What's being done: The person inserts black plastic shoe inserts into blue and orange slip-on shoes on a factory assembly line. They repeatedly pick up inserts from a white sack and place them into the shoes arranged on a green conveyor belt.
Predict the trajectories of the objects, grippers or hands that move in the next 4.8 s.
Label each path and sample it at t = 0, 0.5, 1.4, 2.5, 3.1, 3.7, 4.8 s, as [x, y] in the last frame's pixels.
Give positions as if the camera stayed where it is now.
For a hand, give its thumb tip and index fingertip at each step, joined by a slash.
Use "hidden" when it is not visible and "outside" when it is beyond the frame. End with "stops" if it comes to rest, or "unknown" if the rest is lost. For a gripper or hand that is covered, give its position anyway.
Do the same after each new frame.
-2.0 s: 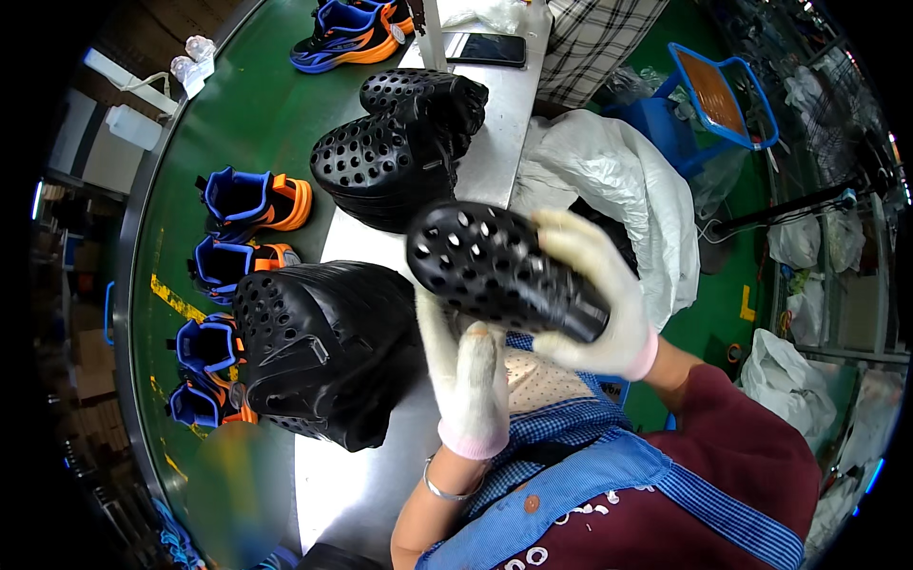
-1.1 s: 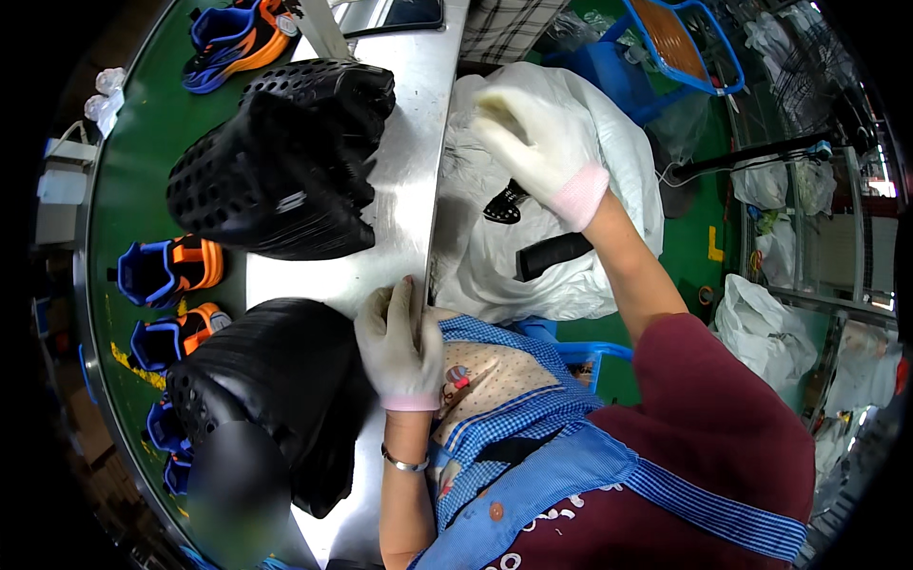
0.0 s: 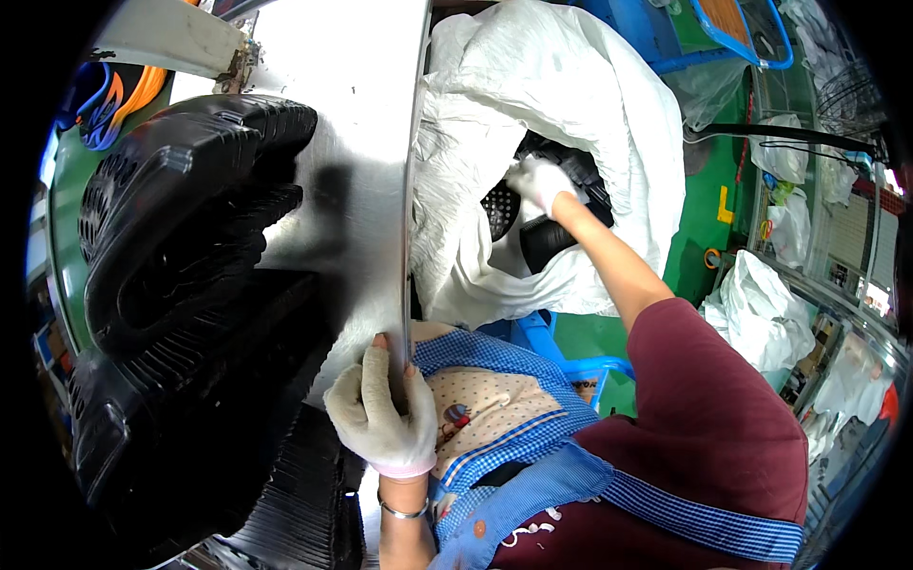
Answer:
stack of black perforated inserts: [585, 178] [579, 173] [591, 252] [106, 432] [101, 409] stops
left hand: [403, 371]/[375, 345] [396, 381]/[374, 347] [413, 362]/[390, 337] [433, 489]/[365, 433] [400, 363]/[390, 342] [380, 379]/[374, 352] [379, 379]/[377, 350]
right hand: [509, 184]/[518, 171] [600, 203]/[612, 181] [610, 282]/[602, 225] unknown

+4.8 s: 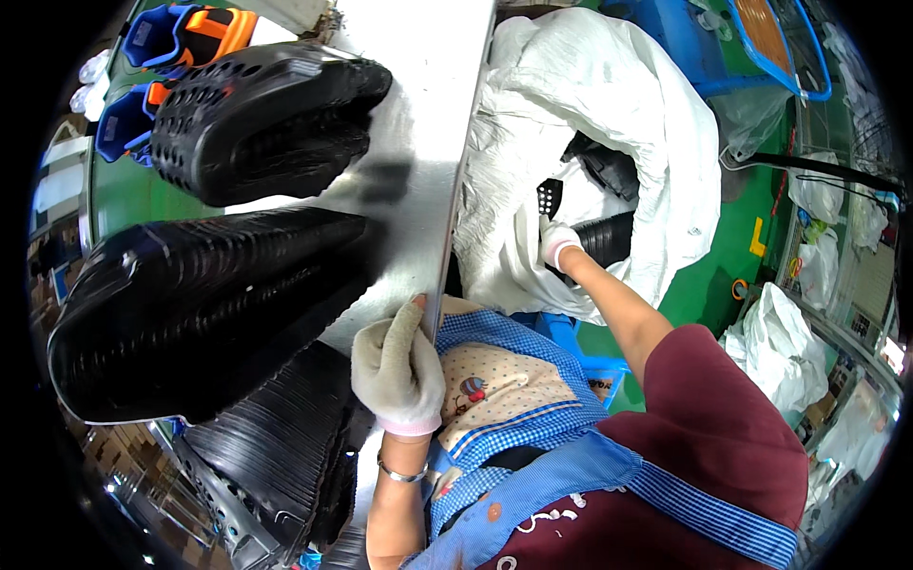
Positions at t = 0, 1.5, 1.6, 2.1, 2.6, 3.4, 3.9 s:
stack of black perforated inserts: [596, 242] [455, 474] [444, 525] outside hidden [149, 302] [149, 302]
left hand: [410, 332]/[414, 302] [469, 439]/[461, 372] [468, 470]/[467, 403] [528, 542]/[489, 437] [496, 534]/[410, 528] [471, 368]/[446, 328] [468, 320]/[464, 277]
right hand: [547, 241]/[545, 223] [542, 447]/[535, 341] [558, 507]/[563, 379] outside/[604, 480] unknown

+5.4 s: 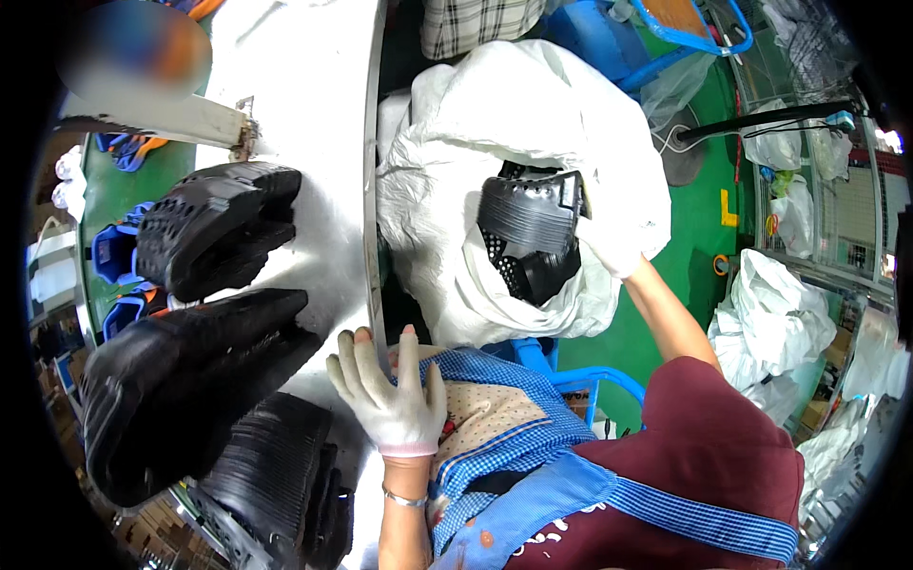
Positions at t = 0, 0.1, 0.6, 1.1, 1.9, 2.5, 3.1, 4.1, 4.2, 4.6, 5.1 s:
stack of black perforated inserts: [531, 211] [527, 208] [165, 166] [168, 229] [181, 231] [181, 231] [181, 231] hidden hidden hidden hidden
stack of black perforated inserts: hidden hidden hidden hidden hidden [559, 182] [531, 194] [78, 281] [93, 264] hidden hidden
blue and orange shoe: [259, 569] [259, 569] [259, 569] [259, 569] [259, 569] [259, 569] [259, 569] [259, 569] [259, 569] [259, 569] [308, 557]
blue and orange shoe: [239, 567] [239, 567] [239, 567] [239, 567] [239, 567] [239, 567] [239, 567] [239, 567] [239, 567] [239, 567] [293, 529]
blue and orange shoe: [209, 536] [209, 536] [209, 536] [209, 536] [209, 536] [209, 536] [209, 536] [209, 536] [209, 536] [209, 536] [270, 491]
left hand: [425, 367]/[409, 334] [426, 365]/[409, 333] [436, 409]/[421, 382] [439, 423]/[425, 399] [428, 381]/[417, 346] [420, 364]/[412, 331] [423, 355]/[413, 322] [443, 485]/[428, 468] [443, 501]/[428, 484] outside/[349, 568] outside
right hand: [567, 219]/[564, 173] [573, 222]/[576, 164] [241, 133]/outside [214, 214]/[111, 211] [550, 191]/[547, 188] [559, 206]/[555, 191] [558, 189]/[549, 169] [95, 189]/[47, 248] [124, 205]/[82, 252] [199, 50]/[127, 103] [83, 251]/[66, 255]

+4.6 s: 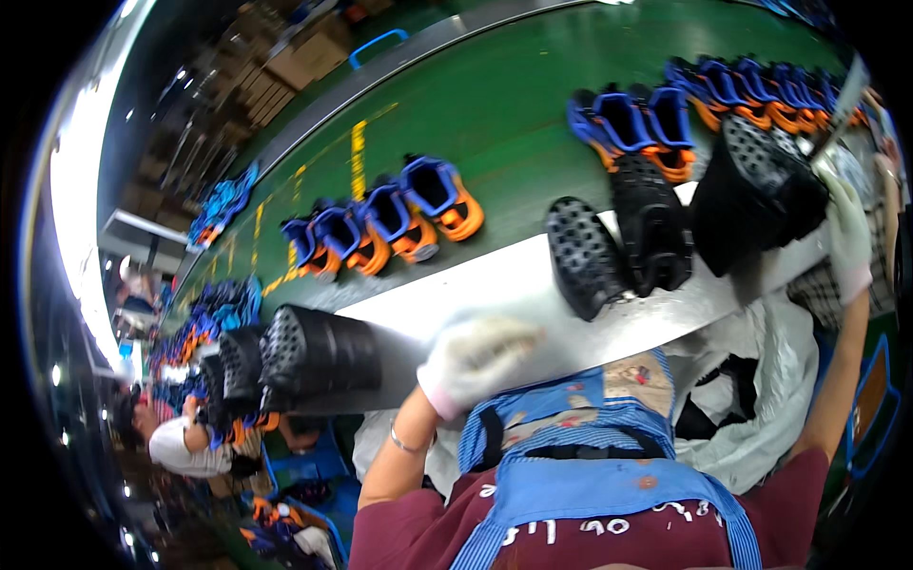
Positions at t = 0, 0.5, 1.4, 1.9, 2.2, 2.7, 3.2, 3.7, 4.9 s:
black perforated shoe insert: hidden hidden [755, 163] [697, 90] [419, 208] [406, 235] [424, 198] hidden hidden
blue and orange shoe: [311, 247] [288, 261] [445, 216] [449, 219] [388, 197] [388, 197] [414, 206] [426, 206] [429, 212]
blue and orange shoe: [351, 238] [329, 265] [466, 182] [476, 180] [467, 178] [454, 174] stops
blue and orange shoe: [399, 221] [375, 251] [508, 164] [520, 162] [511, 164] [495, 166] stops
blue and orange shoe: [442, 197] [416, 224] [546, 136] [562, 141] [554, 143] [540, 146] stops
left hand: [520, 353]/[533, 331] [300, 261]/[284, 253] [460, 179]/[452, 184] [439, 170]/[431, 155] [360, 166]/[423, 141] [373, 215]/[393, 209] [457, 244]/[441, 224] [479, 238]/[472, 238] [453, 237]/[447, 244]
right hand: [838, 209]/[824, 173] [820, 186]/[808, 156] [775, 192]/[776, 151] [752, 160]/[763, 104] [476, 244]/[475, 184] [418, 247]/[446, 227] [437, 196]/[457, 186] [445, 211]/[444, 207] [800, 93]/[802, 89]

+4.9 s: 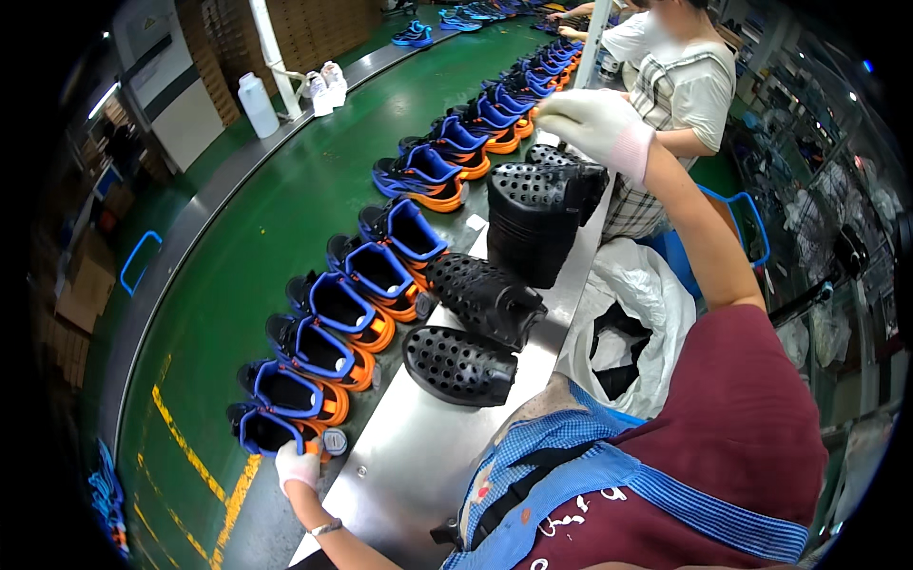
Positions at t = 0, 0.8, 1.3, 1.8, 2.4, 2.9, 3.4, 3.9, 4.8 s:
black perforated shoe insert: [542, 187] [537, 189] [553, 112] [329, 424] [290, 399] hidden hidden hidden hidden
blue and orange shoe: [278, 432] [259, 457] [253, 458] [254, 467] stops
blue and orange shoe: [292, 392] [292, 392] [292, 392] [292, 392] [277, 402] [276, 401] [268, 401] [281, 418] [274, 427]
blue and orange shoe: [321, 352] [321, 352] [321, 352] [321, 352] [321, 352] [321, 352] [321, 352] [321, 352] [314, 376]
left hand: [316, 441]/[316, 450] [282, 487]/[251, 469] [285, 466]/[258, 449] [316, 448]/[307, 407] [333, 419]/[313, 408] [336, 416]/[334, 414] [335, 417]/[325, 410] [318, 434]/[314, 442] [341, 398]/[318, 388]
right hand: [545, 124]/[542, 116] [596, 183]/[598, 158] [586, 132]/[591, 101] [372, 426]/[349, 390] [295, 405]/[309, 371] [300, 404]/[293, 400] [287, 418]/[287, 406] [560, 142]/[556, 128] [595, 172]/[586, 143]

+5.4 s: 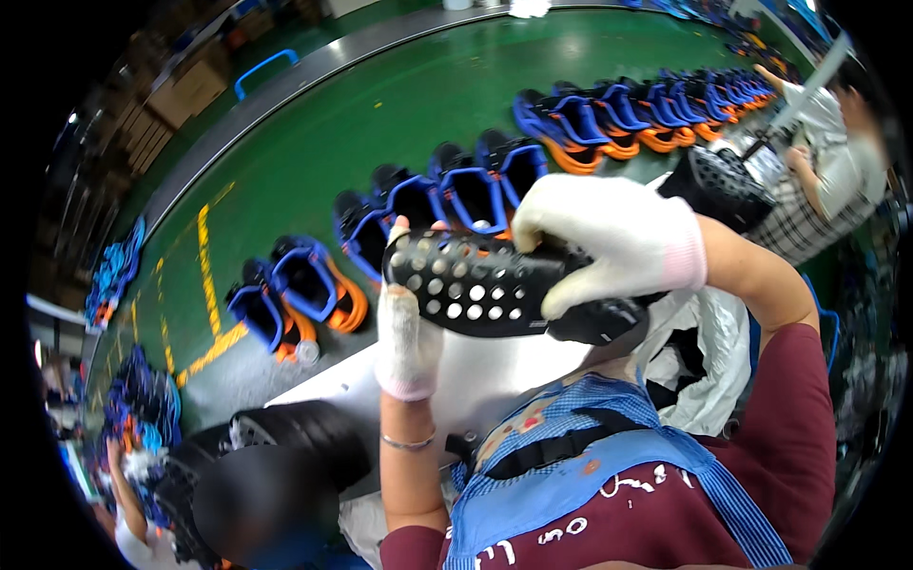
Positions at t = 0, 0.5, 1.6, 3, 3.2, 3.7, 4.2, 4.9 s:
black perforated shoe insert: [471, 282] [395, 308] hidden hidden hidden hidden hidden hidden
black perforated shoe insert: hidden hidden hidden [721, 177] [725, 178] [777, 145] [484, 260] [435, 222]
blue and orange shoe: [365, 235] [365, 235] [354, 242] [351, 253] stops
left hand: [389, 287]/[400, 226] [334, 294]/[360, 278] [418, 276]/[413, 285] [419, 263]/[406, 238] [418, 257]/[410, 232] [417, 269]/[390, 236] [476, 265]/[479, 219] [447, 258]/[424, 237]
right hand: [554, 299]/[535, 240] [426, 321]/[449, 286] [394, 259]/[389, 253] [760, 201]/[768, 183] [762, 203]/[771, 185] [787, 161]/[797, 151] [544, 273]/[532, 231] [452, 214]/[480, 199]

